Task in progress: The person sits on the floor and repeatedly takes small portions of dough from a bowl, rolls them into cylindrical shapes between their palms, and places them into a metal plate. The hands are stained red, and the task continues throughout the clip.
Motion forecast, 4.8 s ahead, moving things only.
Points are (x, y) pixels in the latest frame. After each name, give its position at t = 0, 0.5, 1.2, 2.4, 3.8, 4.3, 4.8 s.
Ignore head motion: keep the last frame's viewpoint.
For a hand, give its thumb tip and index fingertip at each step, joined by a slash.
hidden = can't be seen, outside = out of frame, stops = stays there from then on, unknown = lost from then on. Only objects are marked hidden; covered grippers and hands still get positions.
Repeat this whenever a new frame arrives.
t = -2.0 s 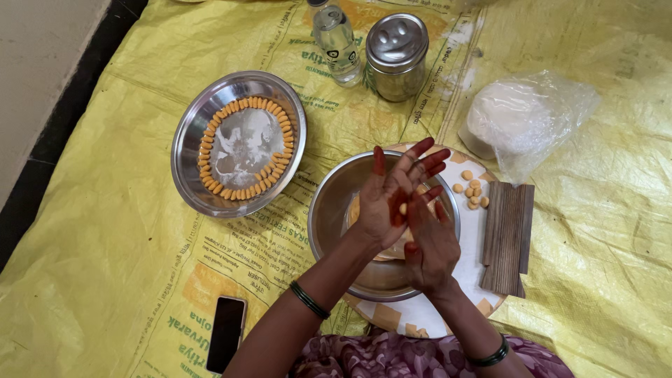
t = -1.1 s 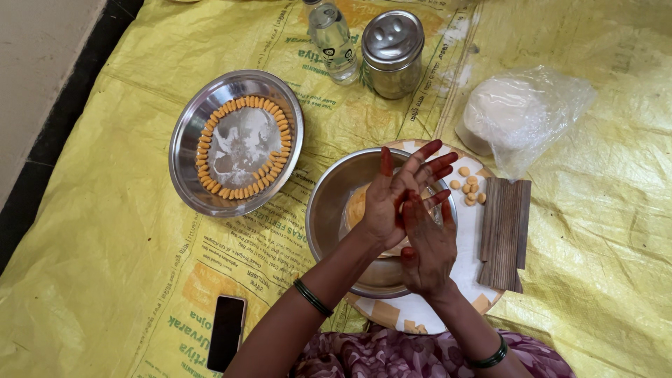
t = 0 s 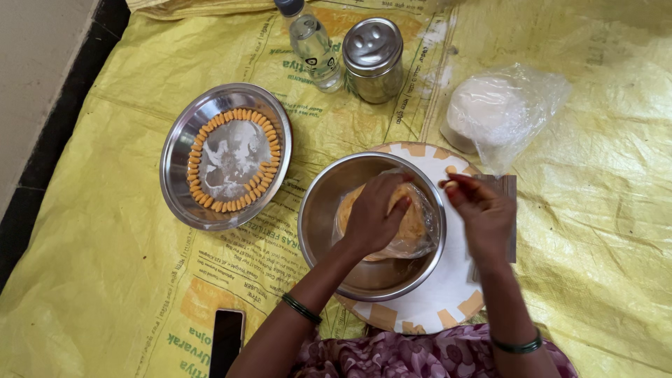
left hand: (410, 200)/(411, 177) (415, 235)/(410, 185) (408, 237)/(403, 180) (396, 237)/(396, 175) (405, 240)/(395, 174) (405, 238)/(393, 179) (411, 205)/(413, 193)
right hand: (448, 190)/(451, 176) (459, 182)/(462, 171) (403, 220)/(397, 210) (391, 217)/(395, 210) (405, 219)/(398, 209) (418, 199)/(413, 190) (418, 204)/(419, 197)

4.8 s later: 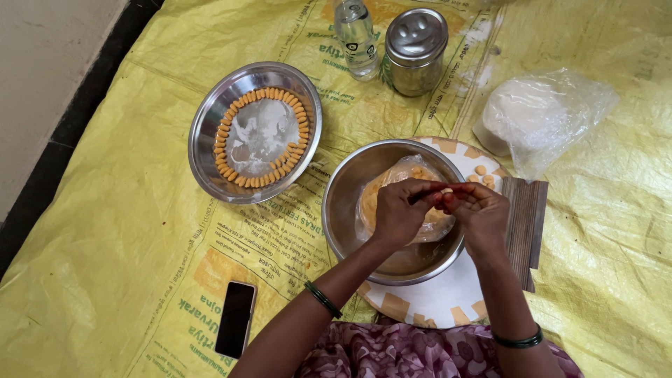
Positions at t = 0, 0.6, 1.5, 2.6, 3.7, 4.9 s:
small yellow dough ball: (446, 191) (436, 196) (436, 192) hidden (432, 195) hidden
left hand: (440, 195)/(443, 183) (423, 200)/(436, 188) (428, 192)/(423, 170) (428, 196)/(421, 172) (430, 198)/(427, 173) (391, 160)/(423, 146)
right hand: (445, 195)/(446, 188) (438, 199)/(438, 189) (437, 196)/(440, 186) (439, 199)/(437, 189) (436, 200)/(438, 188) (423, 208)/(423, 190)

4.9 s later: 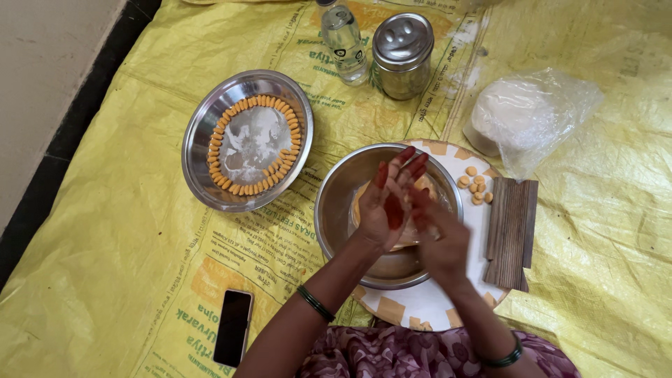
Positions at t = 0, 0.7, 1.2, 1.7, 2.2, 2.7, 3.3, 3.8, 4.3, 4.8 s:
left hand: (380, 164)/(412, 149) (384, 157)/(432, 149) (379, 153)/(431, 144) (381, 156)/(436, 150) (379, 157)/(433, 147) (378, 152)/(438, 145) (379, 152)/(436, 145) (385, 155)/(440, 150) (378, 153)/(431, 146) (379, 152)/(435, 146)
right hand: (413, 211)/(413, 193) (414, 237)/(406, 202) (414, 243)/(399, 208) (410, 235)/(408, 199) (415, 238)/(402, 204) (414, 237)/(414, 197) (416, 234)/(414, 198) (406, 238)/(410, 202) (409, 236)/(405, 201) (406, 234)/(416, 193)

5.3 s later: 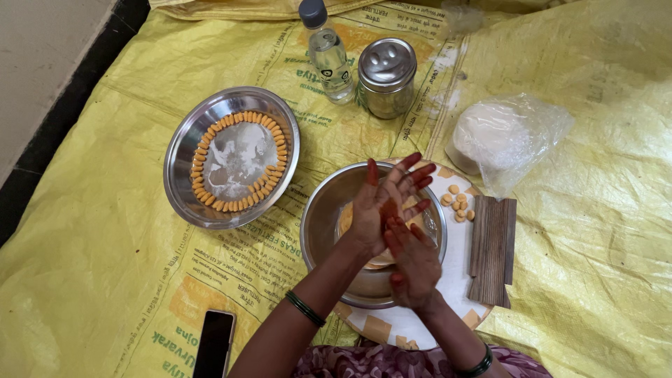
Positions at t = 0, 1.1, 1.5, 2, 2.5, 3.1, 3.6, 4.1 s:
left hand: (367, 164)/(419, 158) (361, 165)/(414, 159) (362, 166)/(414, 162) (357, 166)/(412, 160) (369, 170)/(416, 163) (411, 227)/(412, 201) (410, 254)/(405, 198) (409, 249)/(404, 193)
right hand: (395, 261)/(393, 219) (398, 256)/(392, 220) (399, 247)/(395, 213) (396, 246)/(396, 209) (393, 229)/(395, 216) (475, 200)/(481, 189) (459, 198)/(455, 189) (407, 234)/(395, 218)

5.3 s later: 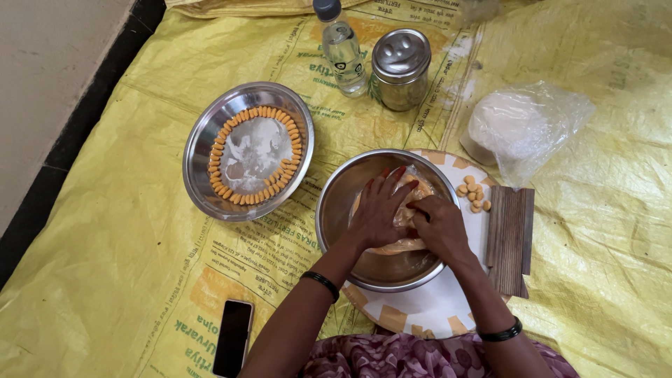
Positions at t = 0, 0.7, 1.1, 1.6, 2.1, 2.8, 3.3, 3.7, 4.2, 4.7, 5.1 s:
left hand: (418, 234)/(415, 182) (421, 236)/(412, 180) (408, 196)/(414, 183) (428, 199)/(425, 193) (434, 208)/(430, 187) (427, 199)/(418, 176) (426, 204)/(423, 182) (424, 202)/(419, 180) (426, 199)/(417, 177) (387, 158)/(419, 151) (384, 160)/(429, 151)
right hand: (416, 214)/(412, 204) (423, 210)/(420, 202) (432, 204)/(432, 193) (436, 203)/(436, 191) (437, 202)/(440, 192) (436, 203)/(437, 194) (434, 204)/(436, 191) (436, 205)/(434, 198) (436, 202)/(432, 192) (407, 226)/(407, 202) (423, 231)/(413, 202)

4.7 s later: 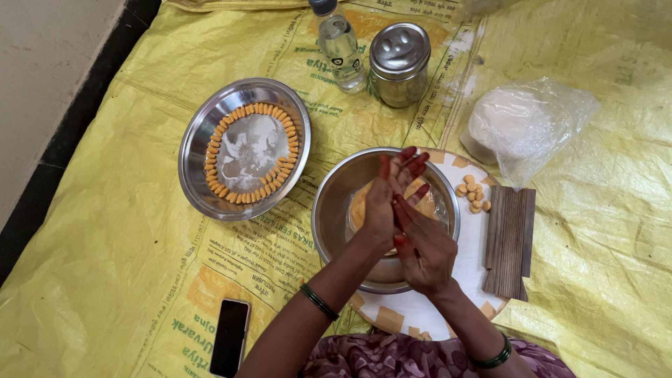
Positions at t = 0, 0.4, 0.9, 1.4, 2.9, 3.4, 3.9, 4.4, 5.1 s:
left hand: (381, 160)/(414, 151) (376, 162)/(424, 151) (386, 159)/(435, 152) stops
right hand: (401, 229)/(401, 205) (416, 235)/(407, 204) (408, 241)/(410, 202) (414, 243)/(401, 211) (407, 239)/(414, 199) (407, 246)/(399, 208) (410, 240)/(404, 202) (403, 246)/(405, 203) (412, 234)/(415, 196)

